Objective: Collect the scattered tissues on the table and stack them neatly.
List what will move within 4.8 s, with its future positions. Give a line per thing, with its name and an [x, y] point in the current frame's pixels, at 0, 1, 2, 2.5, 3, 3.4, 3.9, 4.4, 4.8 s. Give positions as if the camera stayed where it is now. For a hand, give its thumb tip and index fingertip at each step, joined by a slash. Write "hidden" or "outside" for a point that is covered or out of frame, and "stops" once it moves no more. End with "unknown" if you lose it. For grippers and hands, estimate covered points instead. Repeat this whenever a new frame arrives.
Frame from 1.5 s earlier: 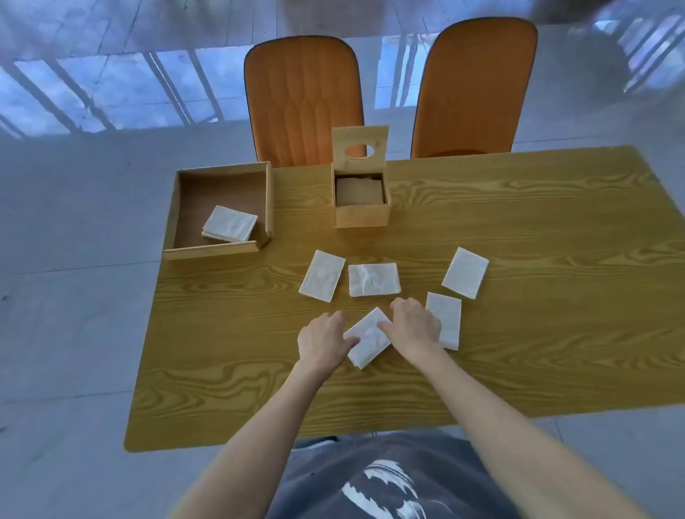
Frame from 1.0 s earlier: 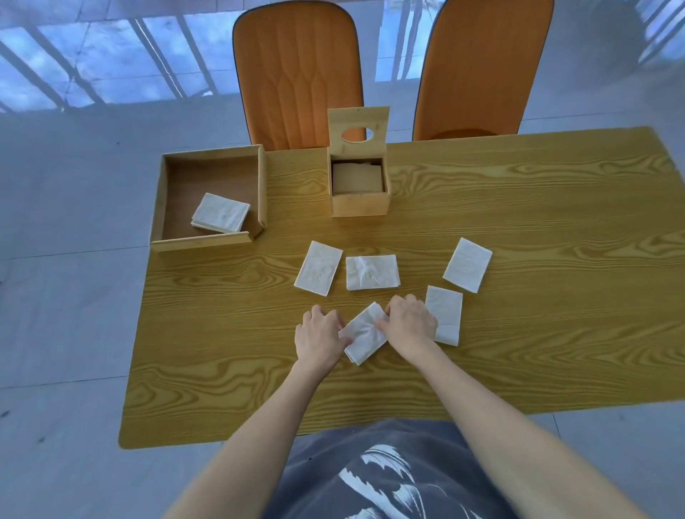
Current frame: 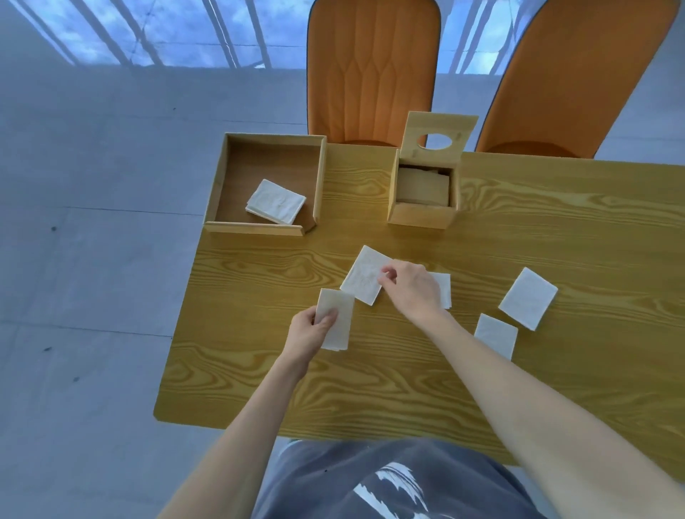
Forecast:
white folded tissue: [335, 319] [318, 304] hidden hidden hidden hidden hidden hidden hidden
white folded tissue: [366, 275] [356, 280] [353, 303] [359, 309] [360, 313] hidden hidden hidden hidden
white folded tissue: [438, 289] [438, 289] [438, 289] [415, 295] [400, 297] [363, 309] [366, 311] [408, 322] [432, 333]
left hand: [335, 312]/[338, 318] [303, 291]/[318, 296] [348, 296]/[351, 293] [351, 301]/[354, 298] [349, 305]/[356, 302] [349, 303]/[357, 302] [363, 308]/[361, 305] [400, 317]/[398, 311] [420, 326]/[420, 319]
right hand: [384, 272]/[383, 270] [363, 261]/[361, 259] [376, 270]/[380, 264] [412, 282]/[413, 275] [398, 278]/[401, 276] [369, 294]/[376, 295] [370, 295]/[382, 296] [471, 313]/[471, 317] [500, 344]/[523, 351]

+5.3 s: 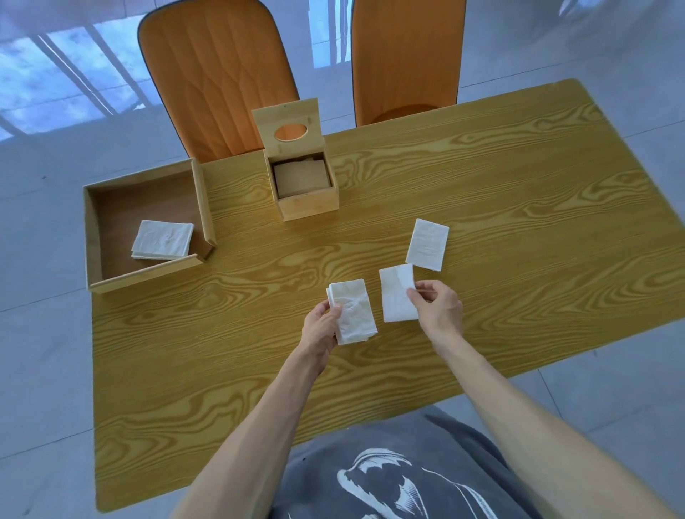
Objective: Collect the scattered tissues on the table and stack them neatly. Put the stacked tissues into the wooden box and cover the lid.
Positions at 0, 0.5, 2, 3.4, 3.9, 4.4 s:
white folded tissue: [398, 292] [354, 308] [357, 285] hidden hidden hidden
white folded tissue: [427, 245] [427, 245] [416, 245] [339, 287] [332, 299] [331, 296]
left hand: [340, 306]/[345, 301] [340, 302]/[347, 303] [347, 281]/[346, 279] [338, 295]/[334, 284] [322, 315]/[318, 292] [315, 303]/[311, 293]
right hand: [411, 289]/[416, 287] [365, 302]/[369, 298] [423, 250]/[433, 246] [349, 299]/[354, 293] [345, 307]/[344, 288] [347, 299]/[347, 290]

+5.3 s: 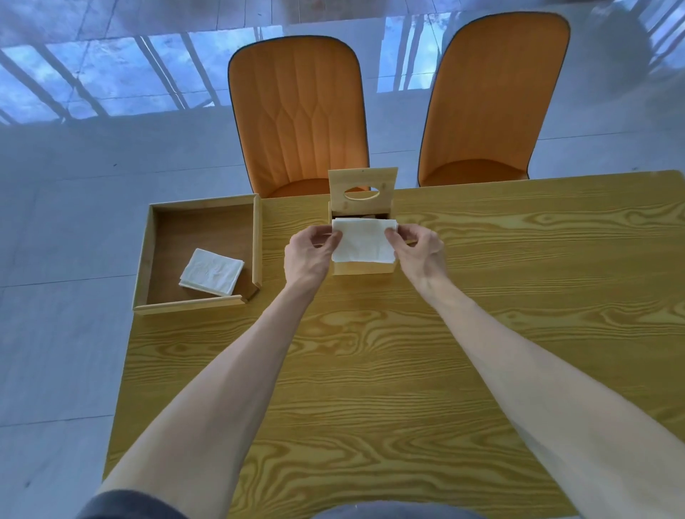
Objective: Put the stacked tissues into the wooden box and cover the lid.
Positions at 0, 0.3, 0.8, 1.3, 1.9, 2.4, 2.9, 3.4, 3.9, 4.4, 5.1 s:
small stack of white tissues: [211, 273] [211, 273] [211, 273] [211, 273] [211, 273] [210, 271] [213, 272] [210, 276] [208, 274] [218, 266] [325, 271]
left hand: [338, 229]/[333, 228] [335, 221]/[332, 224] [335, 224]/[323, 221] [326, 243]/[323, 244] [216, 278]/[217, 277] [182, 262]/[171, 258] [192, 268]/[177, 259] [191, 281]/[181, 265] [195, 289]/[192, 269] [201, 270]/[200, 263] [300, 262]/[304, 261]
right hand: [390, 225]/[393, 232] [385, 216]/[393, 221] [386, 222]/[394, 224] [386, 228]/[391, 230] [258, 274]/[268, 274] [226, 271]/[234, 257] [224, 269]/[234, 258] [222, 276]/[243, 245] [223, 273]/[219, 262] [234, 261]/[237, 253] [344, 259]/[354, 251]

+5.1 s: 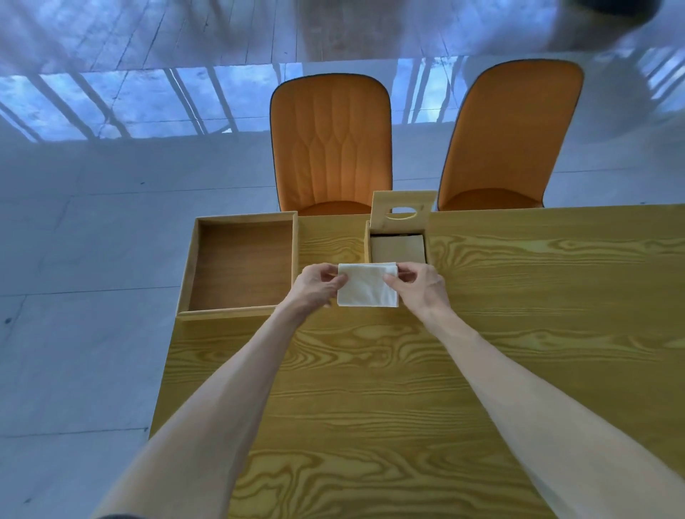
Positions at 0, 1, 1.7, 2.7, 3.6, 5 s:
small stack of white tissues: [367, 285] [402, 247] [403, 248] [403, 248] [403, 248] [394, 246]
wooden box lid with oval hole: [401, 212] [401, 212] [401, 212] [404, 218] [401, 247] [396, 247]
left hand: [344, 274]/[346, 274] [380, 232]/[374, 233] [373, 225]/[363, 231] [381, 208]/[362, 226] [377, 270]/[364, 246] [395, 260]/[367, 230]
right hand: [386, 273]/[394, 266] [426, 231]/[429, 236] [432, 226]/[437, 230] [438, 203]/[438, 223] [422, 265]/[435, 247] [400, 234]/[403, 235]

